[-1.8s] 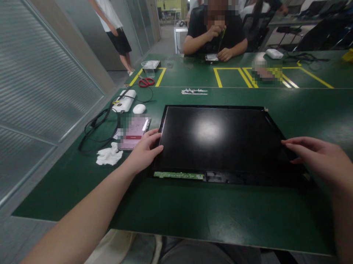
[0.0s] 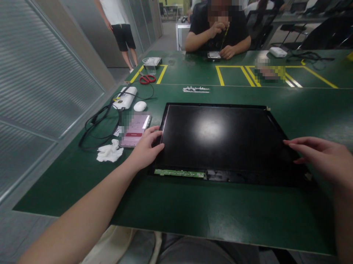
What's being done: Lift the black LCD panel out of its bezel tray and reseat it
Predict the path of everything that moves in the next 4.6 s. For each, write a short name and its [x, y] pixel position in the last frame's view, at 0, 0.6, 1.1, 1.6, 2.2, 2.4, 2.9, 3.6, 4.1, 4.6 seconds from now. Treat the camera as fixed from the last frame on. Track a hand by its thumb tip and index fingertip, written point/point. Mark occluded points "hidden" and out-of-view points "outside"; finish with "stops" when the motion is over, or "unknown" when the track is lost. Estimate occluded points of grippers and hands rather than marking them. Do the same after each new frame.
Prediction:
left hand: [163, 144]/[166, 134] [164, 144]/[165, 134] [164, 144]/[165, 134] [165, 143]/[165, 133] [164, 143]/[165, 134] [164, 143]/[165, 134] [164, 144]/[165, 134] [164, 146]/[167, 132] [162, 141]/[162, 127] [165, 146]/[163, 127]
right hand: [285, 146]/[287, 144] [285, 147]/[286, 145] [285, 147]/[285, 145] [285, 147]/[285, 145] [286, 147]/[286, 145] [286, 147]/[286, 145] [285, 146]/[286, 146] [286, 147]/[286, 146] [296, 143]/[295, 140] [282, 146]/[281, 143]

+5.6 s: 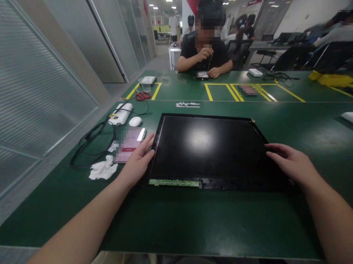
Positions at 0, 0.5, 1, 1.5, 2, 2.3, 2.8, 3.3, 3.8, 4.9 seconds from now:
black LCD panel: [212, 147] [212, 147] [212, 147] [212, 147] [212, 147] [211, 146] [209, 144] [209, 144] [209, 143] [213, 138]
left hand: [156, 150]/[154, 133] [157, 149]/[159, 140] [160, 151]/[155, 141] [161, 153]/[158, 143] [161, 154]/[159, 144] [162, 154]/[160, 144] [160, 148]/[152, 137] [160, 148]/[152, 138] [159, 145]/[160, 142] [159, 153]/[157, 136]
right hand: [265, 152]/[265, 148] [265, 153]/[263, 150] [263, 153]/[260, 151] [264, 153]/[261, 151] [263, 154]/[260, 151] [263, 154]/[260, 150] [262, 154]/[260, 150] [263, 154]/[259, 149] [262, 154]/[259, 149] [273, 146]/[269, 145]

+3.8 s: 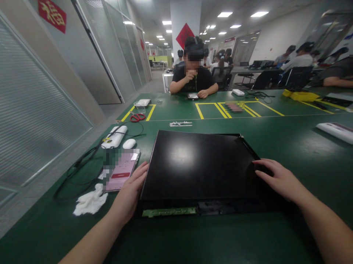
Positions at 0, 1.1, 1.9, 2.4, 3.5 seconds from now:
black LCD panel: [202, 164] [204, 159] [222, 166] [291, 144] hidden
left hand: [152, 169]/[154, 165] [152, 179]/[151, 160] [140, 168]/[150, 168] [152, 173]/[155, 173] [160, 186]/[165, 184]
right hand: [255, 169]/[252, 164] [263, 161]/[260, 159] [297, 166]/[293, 163] [323, 161]/[331, 159] unknown

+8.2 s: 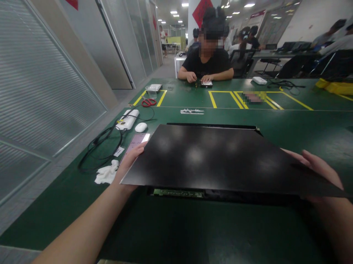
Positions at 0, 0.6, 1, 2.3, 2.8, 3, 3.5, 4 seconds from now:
black LCD panel: [212, 155] [199, 154] [198, 154] [213, 158] [213, 157] [213, 156] [213, 154] [213, 152]
left hand: [146, 147]/[152, 143] [140, 146]/[144, 137] unknown

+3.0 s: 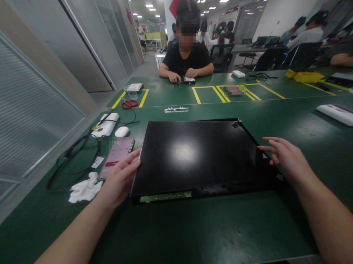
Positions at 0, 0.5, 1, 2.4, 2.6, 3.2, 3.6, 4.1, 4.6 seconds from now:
left hand: [145, 160]/[145, 149] [145, 161]/[144, 150] [147, 163]/[145, 146] [151, 163]/[147, 153] stops

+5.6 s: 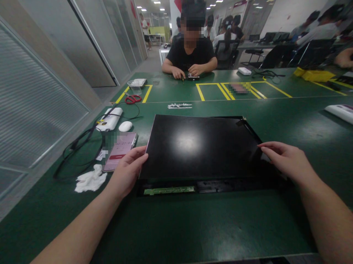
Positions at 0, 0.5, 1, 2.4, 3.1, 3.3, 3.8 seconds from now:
left hand: [154, 154]/[151, 149] [152, 158]/[151, 153] [152, 159]/[154, 154] [154, 161]/[155, 157] stops

